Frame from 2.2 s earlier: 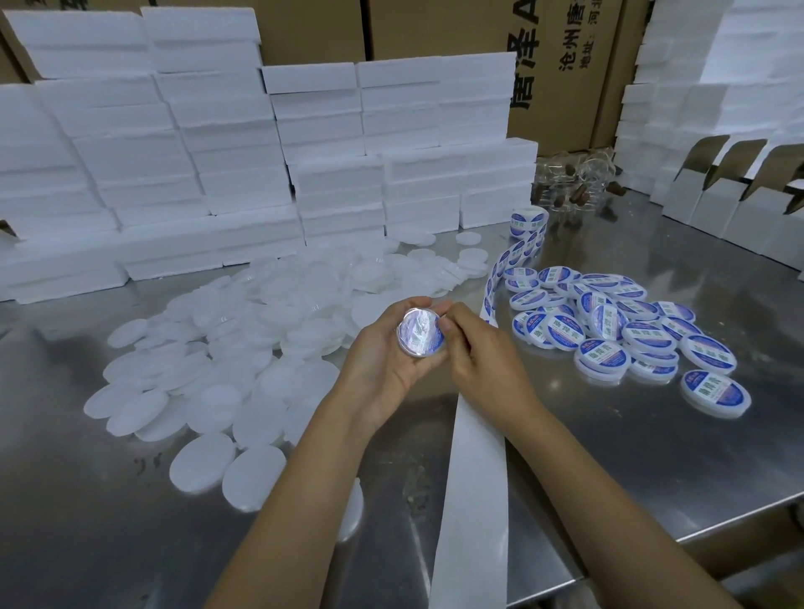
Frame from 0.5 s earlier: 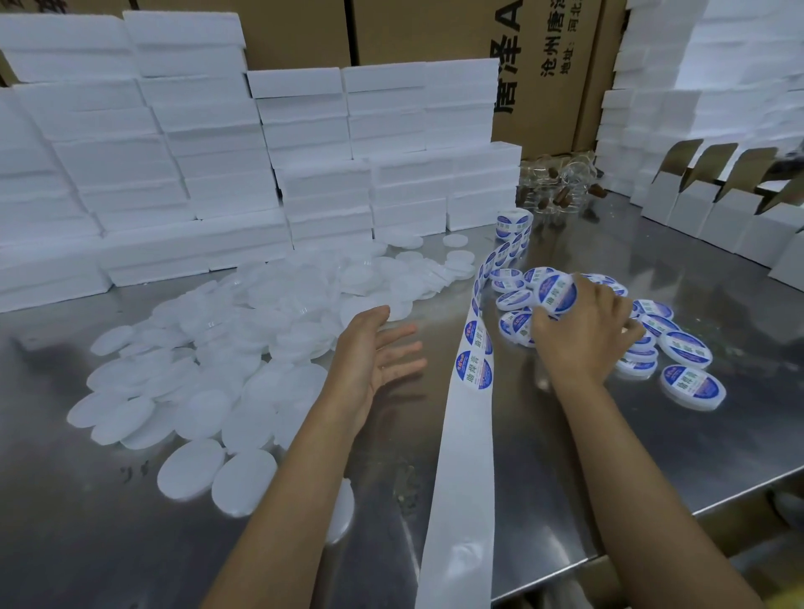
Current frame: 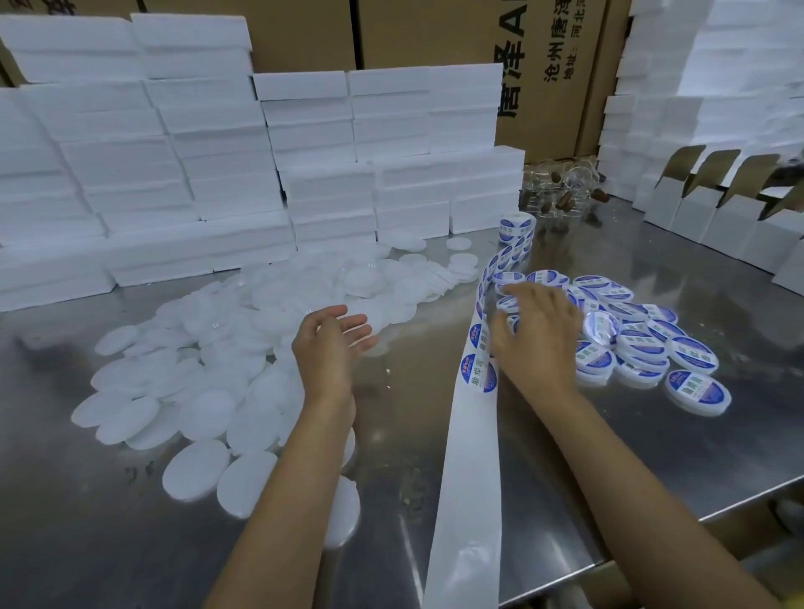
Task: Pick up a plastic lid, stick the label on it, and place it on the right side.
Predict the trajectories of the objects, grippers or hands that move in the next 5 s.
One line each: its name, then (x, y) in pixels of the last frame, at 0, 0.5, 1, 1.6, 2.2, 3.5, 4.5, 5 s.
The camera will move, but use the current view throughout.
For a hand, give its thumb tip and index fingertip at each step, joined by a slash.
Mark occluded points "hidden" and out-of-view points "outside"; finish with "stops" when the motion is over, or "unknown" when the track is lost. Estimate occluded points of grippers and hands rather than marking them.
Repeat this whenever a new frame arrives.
round plastic lid: hidden (367, 320) (374, 310) (385, 324) (385, 321) (409, 332) (414, 327) (424, 335)
long strip of blue labels: (475, 411) (475, 411) (475, 411) (423, 416) (420, 416) (469, 420) stops
round blue label sticker: hidden hidden hidden (428, 381) (422, 374) (410, 329) hidden hidden
left hand: (333, 329)/(348, 311) (302, 332)/(316, 312) (380, 307)/(380, 287) (399, 330)/(391, 303) (395, 317)/(389, 292) (378, 302)/(417, 308) (387, 299)/(425, 305) (393, 298)/(446, 312)
right hand: (503, 313)/(504, 292) (356, 329)/(354, 305) (374, 329)/(381, 287) (421, 386)/(417, 361) (411, 379)/(417, 359) (401, 337)/(417, 313) (437, 309)/(425, 322) (427, 308)/(450, 361)

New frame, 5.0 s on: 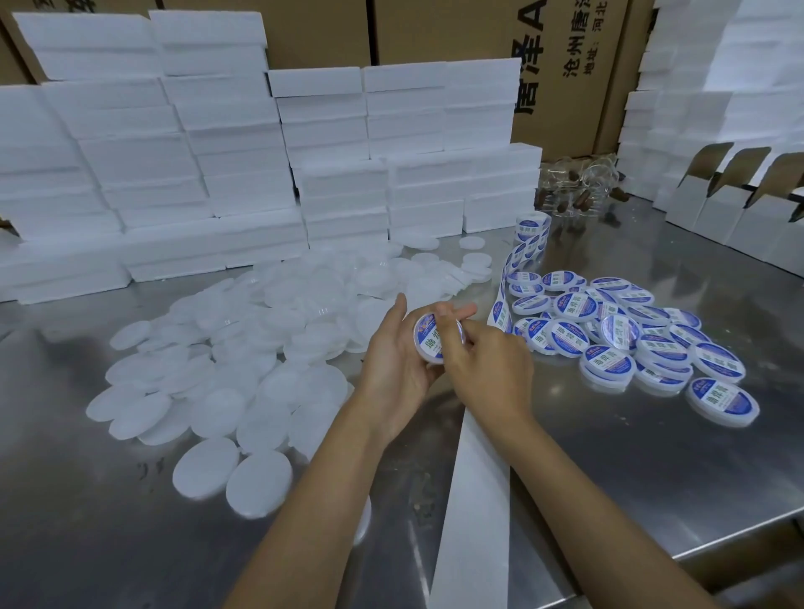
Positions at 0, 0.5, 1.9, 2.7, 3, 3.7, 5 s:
round plastic lid: (436, 337) (427, 334) (454, 303) (614, 271) stops
round plastic lid: hidden hidden hidden hidden hidden (429, 302) (405, 339)
long strip of blue labels: (481, 442) (481, 442) (481, 442) (481, 442) (481, 442) (481, 442) (436, 419)
left hand: (406, 299)/(460, 313) (401, 298)/(448, 312) (391, 294)/(424, 333) (396, 330)/(414, 330) (373, 327)/(391, 322) (367, 324)/(383, 318) (407, 333)/(415, 313)
right hand: (440, 309)/(462, 364) (414, 329)/(444, 356) (469, 296)/(468, 337) (547, 280)/(534, 287) (455, 304)/(447, 291) (417, 310)/(429, 281) (453, 381)/(448, 360)

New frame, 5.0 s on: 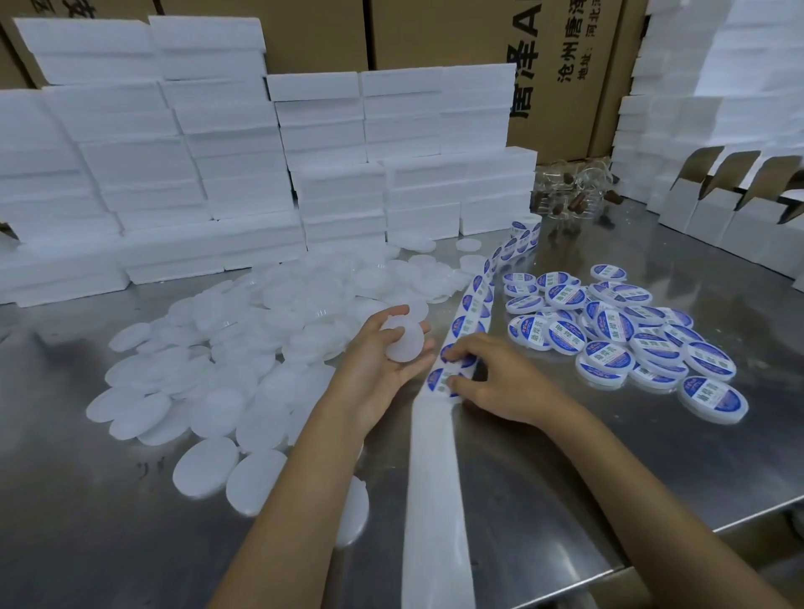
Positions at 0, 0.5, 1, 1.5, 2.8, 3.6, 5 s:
round plastic lid: (402, 339) (403, 339) (413, 340) (406, 342) (417, 336) (426, 328) (431, 322)
long strip of blue labels: (433, 417) (418, 422) (426, 422) (480, 435) stops
round blue label sticker: (441, 382) (428, 388) (431, 387) (433, 320) (417, 334) hidden hidden
left hand: (404, 333)/(412, 314) (400, 337)/(411, 313) (408, 338)/(431, 314) (402, 322)/(428, 322) (406, 320)/(425, 317) (415, 313)/(437, 306) (420, 317)/(419, 299)
right hand: (450, 381)/(445, 360) (428, 388)/(435, 375) (433, 384)/(430, 368) (425, 329)/(440, 312) (408, 343)/(422, 318) (446, 310)/(445, 342) (432, 318)/(454, 349)

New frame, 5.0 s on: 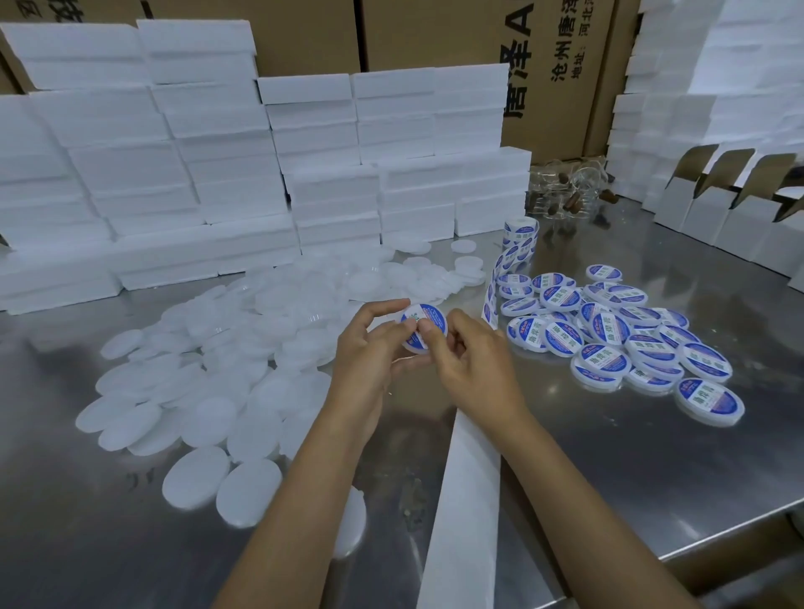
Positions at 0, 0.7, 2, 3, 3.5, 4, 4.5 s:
round plastic lid: (422, 328) (413, 330) (575, 291) (601, 332) stops
round plastic lid: hidden hidden hidden (404, 342) (385, 329) (386, 337) (388, 342)
long strip of blue labels: (474, 439) (474, 439) (474, 439) (474, 439) (474, 439) (459, 410) (434, 421)
left hand: (413, 322)/(411, 303) (403, 311)/(396, 317) (405, 321)/(412, 313) (339, 321)/(348, 315) (389, 325)/(390, 298) (386, 342)/(395, 312) (393, 344)/(399, 319)
right hand: (424, 323)/(447, 353) (423, 327)/(448, 363) (582, 299)/(548, 314) (394, 351)/(412, 335) (387, 350)/(402, 320) (466, 370)/(467, 361) (434, 383)/(443, 365)

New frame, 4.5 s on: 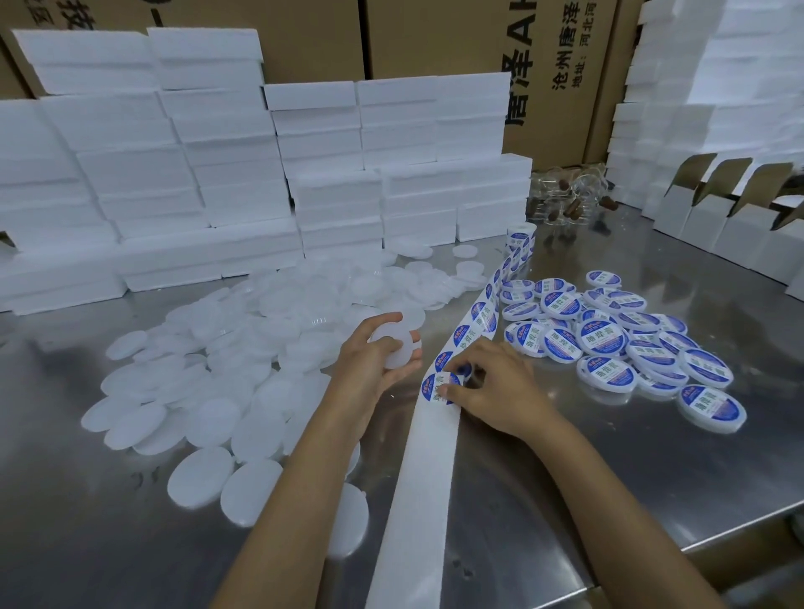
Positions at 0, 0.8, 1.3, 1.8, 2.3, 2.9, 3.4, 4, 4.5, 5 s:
round plastic lid: (391, 345) (406, 357) (413, 357) (430, 356) (438, 355) (432, 342) (436, 343) (448, 341) (435, 337) (443, 335)
long strip of blue labels: (436, 423) (414, 435) (428, 422) (459, 425) stops
round blue label sticker: (438, 387) (407, 403) (435, 351) (432, 355) (439, 354) hidden hidden hidden hidden hidden
left hand: (395, 347)/(402, 322) (400, 353)/(423, 333) (410, 334)/(433, 338) (403, 318)/(444, 335) (420, 317)/(457, 335) (411, 316)/(442, 324) (427, 314)/(452, 323) (437, 312)/(467, 320) (437, 333)/(422, 320) (453, 342)/(445, 304)
right hand: (435, 386)/(444, 369) (408, 398)/(407, 388) (431, 359)/(440, 339) (429, 363)/(436, 343) (425, 358)/(438, 342) (417, 348)/(451, 352) (438, 333)/(450, 359) (442, 329)/(462, 372) (452, 324)/(451, 363) (466, 321)/(457, 361)

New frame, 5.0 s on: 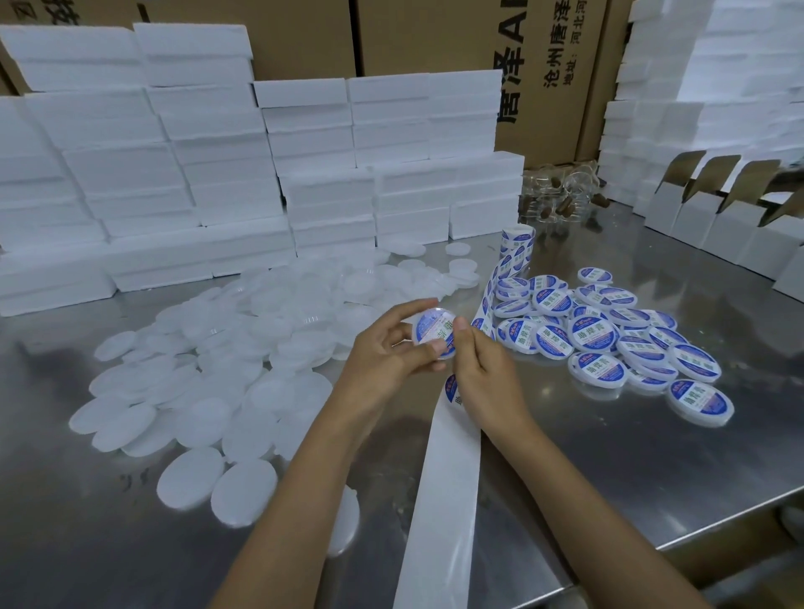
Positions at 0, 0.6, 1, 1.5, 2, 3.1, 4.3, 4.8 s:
round plastic lid: (435, 333) (435, 336) (427, 323) (554, 307) stops
round plastic lid: hidden hidden hidden hidden (392, 344) (385, 328) (390, 349) (395, 360)
long strip of blue labels: (456, 424) (456, 424) (456, 424) (456, 424) (456, 424) (456, 424) (408, 430) (386, 421)
round blue label sticker: hidden hidden hidden (464, 393) (464, 393) hidden (414, 391) (435, 349)
left hand: (445, 339)/(437, 302) (421, 322)/(411, 315) (415, 326)/(412, 308) (395, 329)/(401, 311) (349, 341)/(355, 321) (393, 329)/(397, 296) (394, 338)/(404, 319) (386, 311)/(414, 341)
right hand: (457, 318)/(449, 359) (456, 319)/(442, 349) (429, 329)/(453, 361) (539, 320)/(524, 323) (497, 317)/(488, 320) (379, 348)/(396, 299) (413, 390)/(415, 380) (432, 355)/(438, 343)

